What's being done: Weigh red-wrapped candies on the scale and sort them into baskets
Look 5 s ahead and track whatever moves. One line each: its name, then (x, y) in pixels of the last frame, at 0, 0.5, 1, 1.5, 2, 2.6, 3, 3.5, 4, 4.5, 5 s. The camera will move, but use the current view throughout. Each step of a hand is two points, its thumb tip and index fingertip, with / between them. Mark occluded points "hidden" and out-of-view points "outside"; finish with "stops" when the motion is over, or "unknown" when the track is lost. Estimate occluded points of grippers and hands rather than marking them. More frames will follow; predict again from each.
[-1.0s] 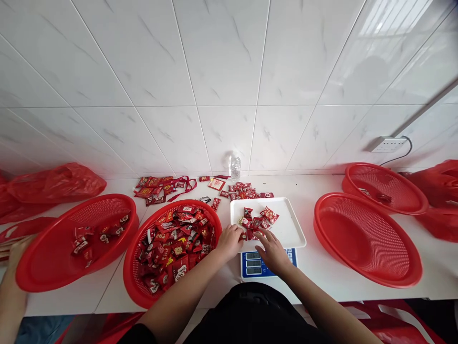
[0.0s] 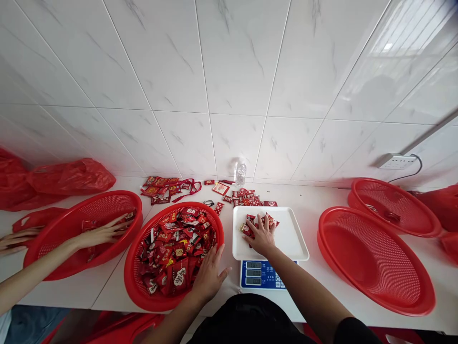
first handful of red-wrapped candies: (259, 226) (258, 228) (291, 214) (365, 257) (374, 272) stops
second handful of red-wrapped candies: hidden hidden (261, 225) (261, 225) (261, 225) (257, 234) (271, 223) (325, 236) (348, 255) stops
pair of red-wrapped candies: (261, 243) (261, 243) (261, 243) (261, 243) (261, 243) (261, 243) (261, 243) (261, 243) (261, 243) (257, 251) (336, 244)
left hand: (228, 267)/(223, 246) (227, 266)/(223, 246) (226, 266)/(224, 246) (226, 265)/(225, 245) (225, 267)/(225, 246) (223, 270)/(225, 247) (223, 270)/(225, 247) (223, 269)/(226, 247) (223, 268)/(226, 246) (224, 274)/(226, 250) (210, 254)/(206, 241)
right hand: (244, 236)/(247, 220) (250, 232)/(251, 227) (287, 216)/(289, 220) (384, 245)/(368, 243) (265, 235)/(271, 220) (251, 235)/(254, 233) (265, 216)/(266, 223) (336, 224)/(324, 227) (307, 238)/(316, 228) (262, 250)/(259, 240) (318, 238)/(322, 234)

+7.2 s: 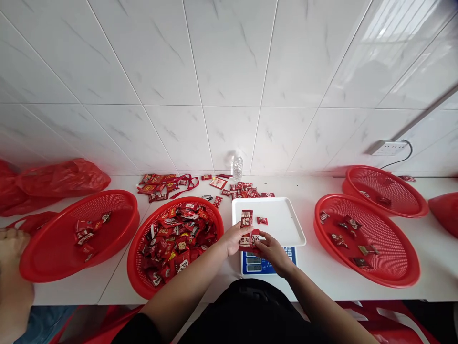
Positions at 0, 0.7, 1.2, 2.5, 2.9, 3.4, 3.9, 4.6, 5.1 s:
handful of red and gold candies: hidden hidden hidden (210, 235) (210, 237) (210, 239) (209, 239) (205, 241) (228, 228)
left hand: (254, 227)/(253, 224) (243, 230)/(241, 219) (205, 241)/(205, 233) (218, 237)/(215, 230) (219, 241)/(215, 229) (217, 248)/(217, 234) (216, 248)/(218, 232) (207, 241)/(206, 229) (231, 228)/(228, 214)
right hand: (255, 240)/(254, 232) (265, 238)/(265, 226) (259, 232)/(259, 221) (265, 249)/(262, 240) stops

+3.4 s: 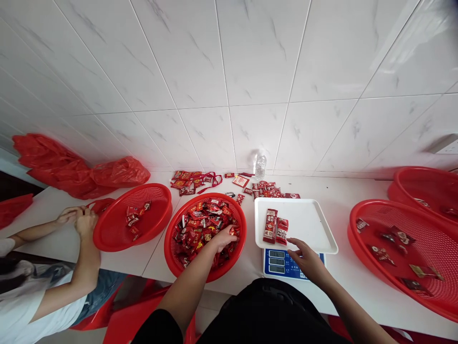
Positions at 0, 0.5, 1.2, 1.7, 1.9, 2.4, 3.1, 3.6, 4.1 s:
handful of red and gold candies: (233, 231) (233, 231) (229, 233) (252, 222) (262, 215) (269, 222) (270, 219) (272, 222) (272, 222)
left hand: (240, 241)/(240, 227) (239, 240)/(241, 226) (231, 233)/(229, 221) (254, 222)/(251, 209) (269, 223)/(265, 210) (270, 232)/(269, 218) (274, 242)/(274, 221) (236, 223)/(237, 219) (243, 226)/(239, 222)

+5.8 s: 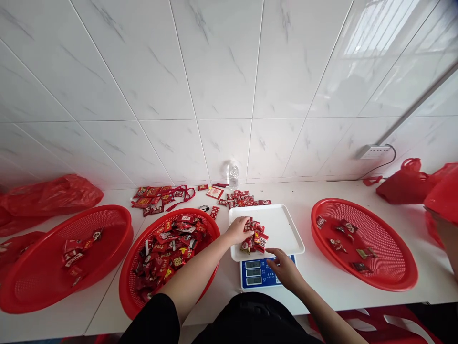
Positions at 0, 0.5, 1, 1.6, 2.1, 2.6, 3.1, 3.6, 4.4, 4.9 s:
small bunch of red candies: (252, 226) (252, 228) (252, 230) (254, 234) (261, 235) (261, 235) (261, 235) (261, 235) (256, 229) (317, 223)
red candy packet with white logo: hidden hidden hidden hidden hidden hidden hidden (207, 251) (211, 242) (208, 243)
left hand: (253, 232)/(251, 218) (246, 231)/(247, 218) (246, 236)/(247, 220) (248, 240)/(247, 224) (211, 262)/(212, 255) unknown
right hand: (269, 259)/(264, 251) (268, 251)/(263, 243) (256, 227)/(254, 220) (261, 247)/(257, 236) (274, 256)/(269, 245) (291, 261)/(283, 253) (284, 263)/(276, 254) (256, 259)/(255, 239) (252, 229)/(250, 228) (319, 209)/(318, 215)

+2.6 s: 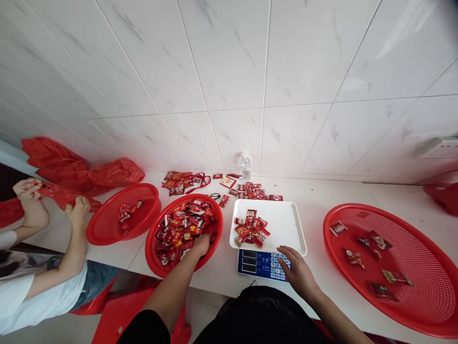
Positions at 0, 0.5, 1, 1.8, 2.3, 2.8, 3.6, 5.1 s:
bunch of long and square red candy packets: (252, 227) (252, 227) (252, 227) (252, 227) (252, 227) (252, 227) (245, 218) hidden
small bunch of red candies: (260, 229) (260, 229) (260, 229) (252, 223) (315, 229) (365, 256) (340, 265) (340, 265)
red candy packet with white logo: hidden hidden (207, 232) (210, 226) (209, 226) (209, 229) (202, 237) (253, 235)
right hand: (281, 259)/(277, 250) (274, 259)/(269, 250) (248, 249)/(252, 231) (250, 221)/(249, 220) (326, 214)/(325, 221) (362, 227)/(373, 230) (248, 228)/(242, 223) unknown

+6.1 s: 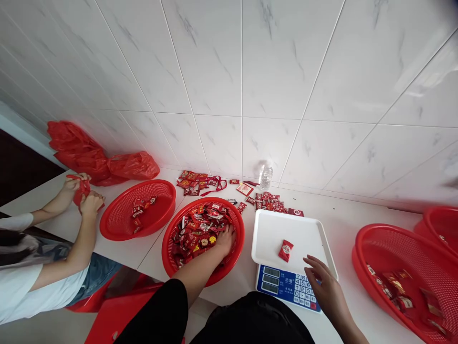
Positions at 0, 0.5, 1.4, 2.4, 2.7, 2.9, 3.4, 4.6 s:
handful of red candy packets: hidden hidden hidden (251, 227) (274, 241) stops
left hand: (239, 239)/(238, 233) (229, 251)/(234, 231) unknown
right hand: (307, 270)/(303, 261) (301, 266)/(295, 258) (297, 268)/(292, 261) (289, 267)/(282, 254) (288, 264)/(284, 248) (288, 264)/(283, 247) (289, 262)/(284, 249) (296, 270)/(288, 261)

